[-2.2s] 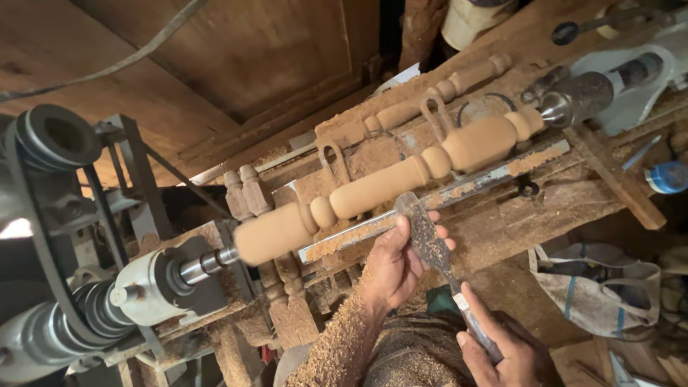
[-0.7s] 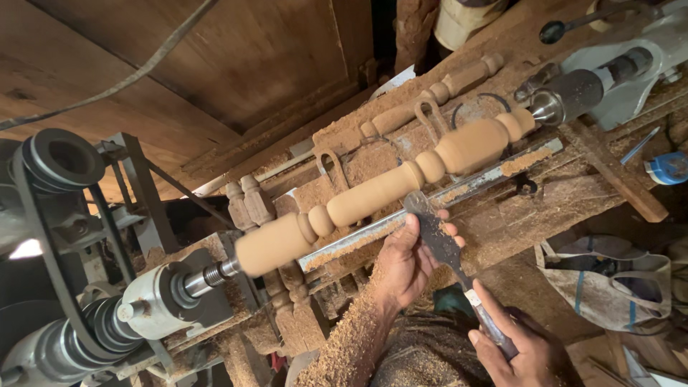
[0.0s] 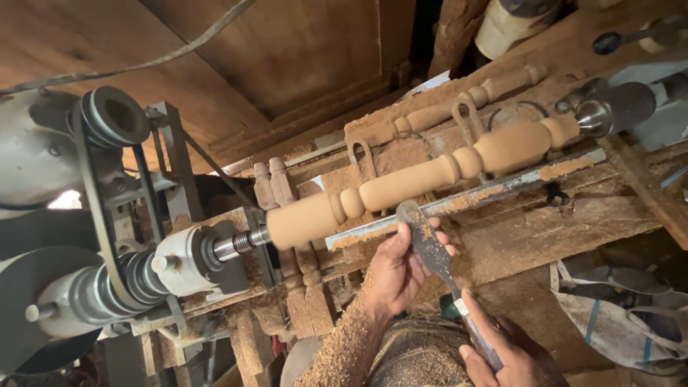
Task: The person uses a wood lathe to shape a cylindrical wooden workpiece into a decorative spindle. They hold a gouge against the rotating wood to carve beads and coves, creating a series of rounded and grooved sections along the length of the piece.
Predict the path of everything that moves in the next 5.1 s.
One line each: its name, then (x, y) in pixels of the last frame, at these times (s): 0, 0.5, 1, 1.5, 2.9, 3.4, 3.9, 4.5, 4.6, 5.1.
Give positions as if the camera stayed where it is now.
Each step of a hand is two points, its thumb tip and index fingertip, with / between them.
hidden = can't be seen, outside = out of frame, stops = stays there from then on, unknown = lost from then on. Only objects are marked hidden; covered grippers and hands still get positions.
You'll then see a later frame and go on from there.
flat steel turning chisel with dark handle: (448, 281) (445, 280) (466, 274) (475, 270) (485, 266) (489, 266) (491, 269) (487, 271) (485, 271) (471, 276)
left hand: (399, 226)/(434, 224) (394, 224)/(430, 224) (412, 216)/(443, 215) (419, 213)/(451, 213) (435, 208)/(467, 209) (438, 207)/(466, 208) (442, 208)/(476, 210) (435, 209)/(471, 211) (433, 210)/(469, 210) (417, 215)/(453, 216)
right hand: (465, 350)/(467, 289) (466, 348)/(466, 294) (486, 333)/(492, 282) (497, 332)/(503, 280) (507, 329)/(516, 280) (507, 329)/(515, 283) (505, 335)/(510, 287) (507, 338)/(511, 284) (504, 338)/(507, 284) (485, 343)/(489, 279)

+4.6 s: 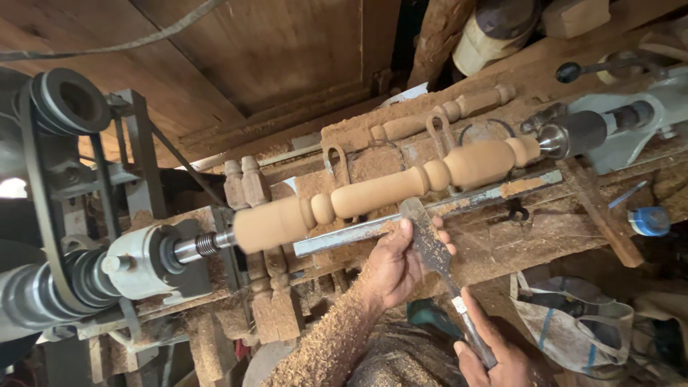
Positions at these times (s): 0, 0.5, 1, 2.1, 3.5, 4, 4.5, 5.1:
flat steel turning chisel with dark handle: (448, 281) (435, 285) (414, 288) (429, 285) (449, 278) (446, 279) (435, 282) (428, 288)
left hand: (403, 219)/(437, 221) (388, 224)/(422, 226) (368, 229)/(404, 229) (386, 223)/(421, 226) (407, 215)/(442, 221) (408, 215)/(442, 221) (392, 221)/(428, 224) (388, 227)/(425, 229)
right hand: (463, 345)/(468, 293) (445, 350)/(452, 288) (427, 355)/(432, 298) (441, 348)/(448, 300) (455, 338)/(467, 290) (449, 344)/(463, 293) (439, 345)/(450, 288) (431, 352)/(444, 294)

